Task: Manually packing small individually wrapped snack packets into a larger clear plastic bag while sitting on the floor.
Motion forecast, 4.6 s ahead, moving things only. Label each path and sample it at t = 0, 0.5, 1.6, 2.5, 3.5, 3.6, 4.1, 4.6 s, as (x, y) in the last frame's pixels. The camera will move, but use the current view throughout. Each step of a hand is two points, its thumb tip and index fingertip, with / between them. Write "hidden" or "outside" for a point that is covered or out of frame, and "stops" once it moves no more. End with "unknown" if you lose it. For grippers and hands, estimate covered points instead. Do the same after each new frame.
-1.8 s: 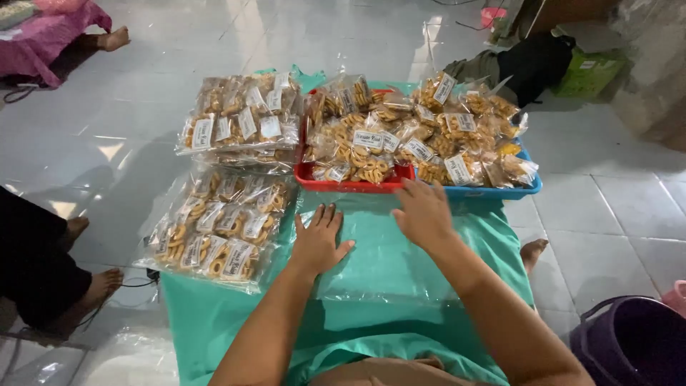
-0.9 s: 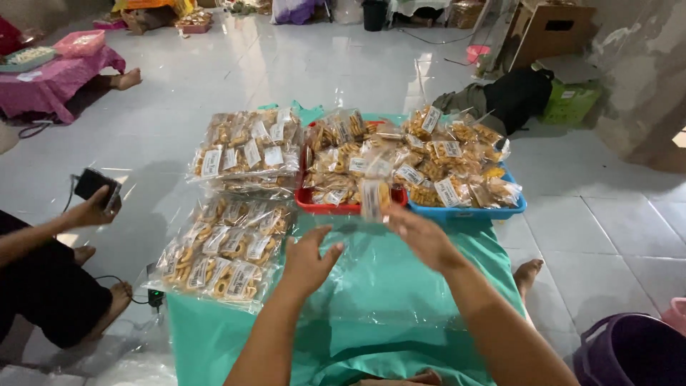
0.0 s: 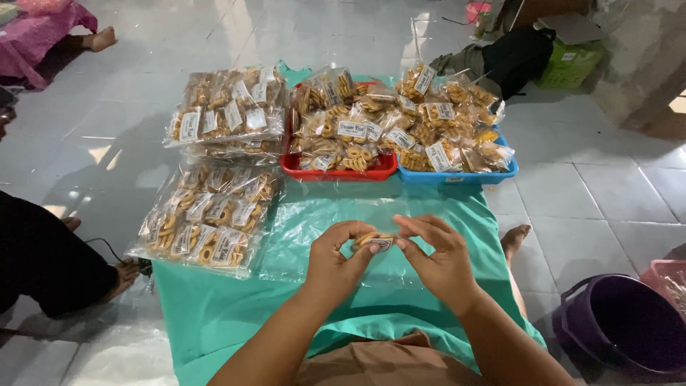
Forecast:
small labeled snack packet: (375, 242) (389, 259) (378, 248) (377, 236) (484, 196) (491, 202) (467, 211) (421, 234)
left hand: (378, 246)/(372, 230) (398, 274)/(381, 220) (381, 259)/(372, 236) (374, 245)/(368, 233) (406, 280)/(404, 254) (404, 277)/(401, 250) (404, 285)/(406, 253) (409, 277)/(403, 238)
right hand: (398, 240)/(394, 214) (405, 238)/(398, 239) (382, 260)/(385, 234) (384, 255)/(389, 239) (503, 201)/(504, 200) (507, 206)/(509, 203) (484, 209)/(488, 215) (433, 234)/(432, 229)

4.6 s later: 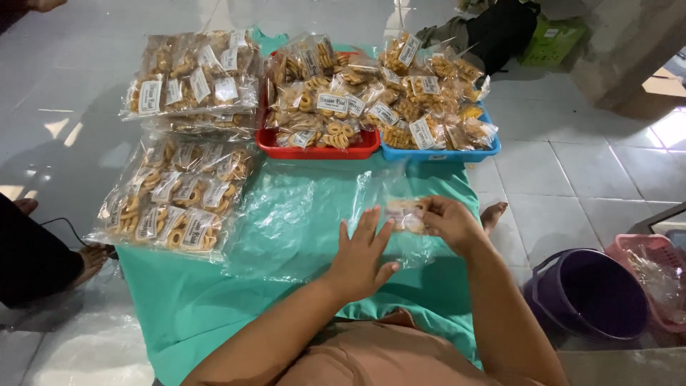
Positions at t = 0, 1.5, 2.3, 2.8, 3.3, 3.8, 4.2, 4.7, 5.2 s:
large clear plastic bag: (338, 223) (337, 235) (343, 236) (357, 239) (373, 252) (368, 248) (359, 245) (358, 239) (361, 239)
small labeled snack packet: (408, 216) (429, 225) (379, 232) (354, 235) (355, 220) (346, 200) (335, 199) (309, 182) (294, 184)
left hand: (397, 260)/(390, 221) (364, 227)/(368, 231) (418, 245)/(413, 246) (450, 271)/(444, 265) (343, 242)/(342, 221) (332, 254)/(326, 226) (331, 254)/(317, 217) (324, 255)/(321, 224) (323, 226)/(310, 199)
right hand: (420, 215)/(420, 210) (436, 230)/(440, 215) (401, 251)/(405, 229) (383, 227)/(374, 215) (372, 228)/(372, 218) (348, 239)/(337, 206) (356, 232)/(344, 212) (334, 225)/(318, 205) (328, 223)/(314, 200)

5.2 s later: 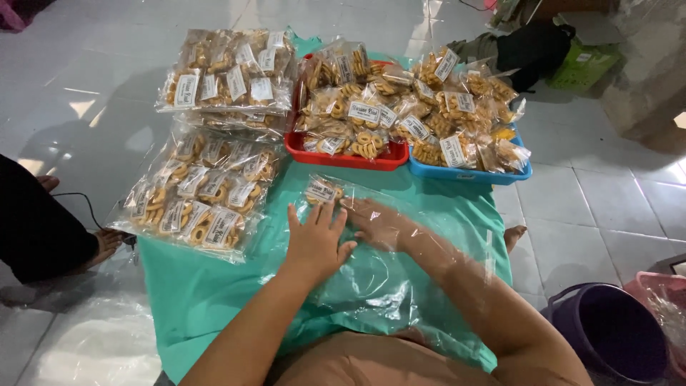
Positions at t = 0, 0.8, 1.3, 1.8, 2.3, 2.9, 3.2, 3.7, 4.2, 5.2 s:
large clear plastic bag: (391, 257) (367, 241) (366, 243) (366, 243) (366, 243) (366, 243) (366, 243) (366, 243) (374, 236) (371, 239)
small labeled snack packet: (368, 145) (368, 145) (369, 144) (393, 153) (383, 223) (391, 250) (466, 222) (492, 240) (477, 222) (388, 225)
left hand: (354, 241)/(342, 212) (342, 231)/(322, 205) (341, 234)/(321, 208) (342, 232)/(319, 204) (361, 228)/(352, 206) (394, 254)/(387, 238) (413, 268)/(400, 232) (404, 269)/(398, 244) (406, 267)/(402, 234) (413, 274)/(411, 237)
right hand: (356, 237)/(343, 211) (404, 177)/(401, 162) (366, 167)/(356, 143) (397, 165)/(403, 146) (392, 238)/(389, 211) (409, 263)/(412, 217) (484, 236)/(497, 207) (506, 242)/(512, 228) (495, 226)/(502, 222) (406, 241)/(401, 224)

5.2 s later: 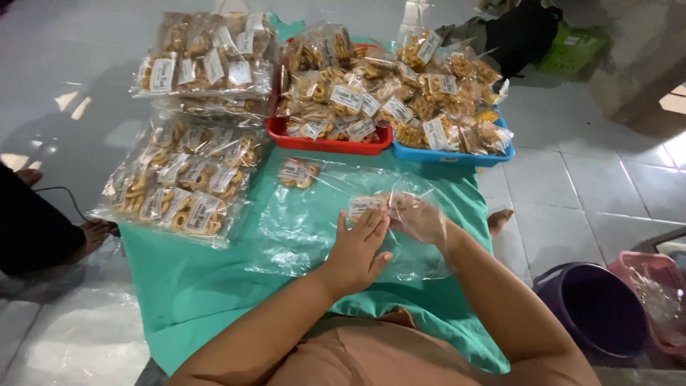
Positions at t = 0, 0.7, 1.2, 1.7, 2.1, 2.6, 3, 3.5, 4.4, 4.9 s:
large clear plastic bag: (348, 220) (369, 230) (379, 230) (377, 232) (374, 232) (377, 235) (374, 234) (363, 217) stops
small labeled snack packet: (297, 173) (297, 173) (297, 173) (301, 182) (308, 181) (305, 178) (297, 170) stops
small labeled snack packet: (370, 208) (310, 207) (305, 218) (302, 219) (298, 219) (296, 198) (292, 194) stops
small labeled snack packet: (346, 98) (346, 98) (346, 98) (346, 98) (346, 98) (346, 98) (346, 98) (346, 98) (340, 99) (358, 227)
left hand: (390, 253)/(389, 217) (350, 250)/(347, 210) (306, 236)/(290, 208) (306, 237)/(291, 210) (305, 237)/(287, 206) (305, 239)/(297, 210) (306, 239)/(300, 209) (307, 235)/(296, 202) (320, 229)/(305, 193) (353, 232)/(343, 203)
right hand: (386, 223)/(382, 206) (340, 209)/(334, 187) (338, 226)/(322, 211) (322, 221)/(309, 199) (328, 241)/(304, 217) (324, 230)/(305, 210) (365, 235)/(347, 214) (470, 182)/(467, 169) (362, 129)/(352, 112) (395, 238)/(394, 204)

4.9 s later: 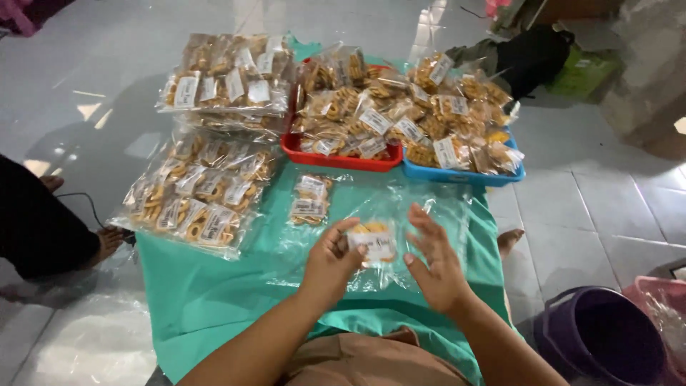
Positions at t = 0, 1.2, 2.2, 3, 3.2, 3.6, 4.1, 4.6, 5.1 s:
large clear plastic bag: (375, 231) (383, 236) (380, 235) (376, 241) (377, 247) (371, 253) (371, 254) (367, 253) (369, 230)
small labeled snack packet: (371, 243) (410, 238) (336, 238) (304, 228) (303, 229) (295, 228) (283, 226) (294, 223) (303, 217)
left hand: (366, 248)/(357, 220) (319, 252)/(307, 222) (323, 256)/(306, 221) (335, 261)/(315, 223) (334, 260)/(314, 223) (333, 265)/(315, 224) (339, 268)/(323, 226) (342, 267)/(327, 232) (350, 239)/(329, 208)
right hand: (407, 256)/(407, 223) (426, 234)/(424, 217) (359, 244)/(347, 224) (348, 259)/(325, 243) (342, 270)/(327, 258) (329, 275)/(322, 253) (330, 272)/(322, 259) (387, 272)/(370, 240) (463, 215)/(464, 195)

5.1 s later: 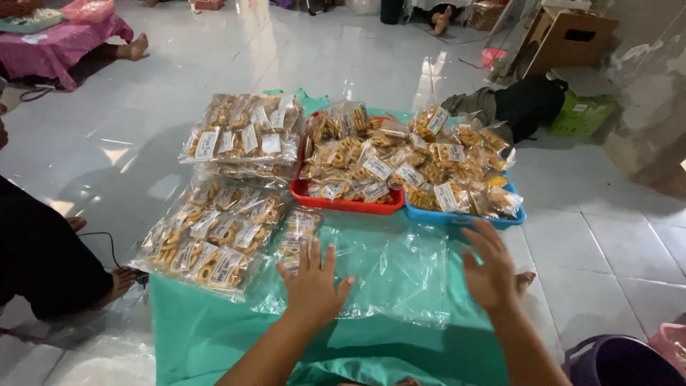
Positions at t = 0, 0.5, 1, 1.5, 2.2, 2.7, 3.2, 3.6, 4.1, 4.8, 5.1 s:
large clear plastic bag: (364, 270) (364, 270) (364, 270) (364, 270) (364, 270) (364, 270) (364, 270) (364, 270) (364, 270) (358, 265) (349, 265)
small labeled snack packet: hidden hidden hidden (323, 151) (323, 151) (331, 148) (334, 157) (382, 297) (505, 278) (454, 283) (448, 288)
left hand: (350, 277)/(330, 246) (357, 290)/(338, 258) (349, 285)/(332, 254) (350, 286)/(330, 257) (349, 283)/(330, 249) (329, 162)/(326, 157) (327, 169)/(328, 163) (346, 293)/(364, 293) (330, 291)/(338, 275) (424, 286)/(413, 268) (418, 262)/(408, 269)
right hand: (463, 252)/(462, 231) (398, 313)/(394, 276) (454, 303)/(462, 319) (428, 304)/(435, 276) (435, 297)/(437, 268) (445, 295)/(451, 269) (450, 283)/(452, 258) (394, 321)/(385, 310) (516, 286)/(535, 269) (466, 284)/(472, 273) (458, 286)/(458, 275)

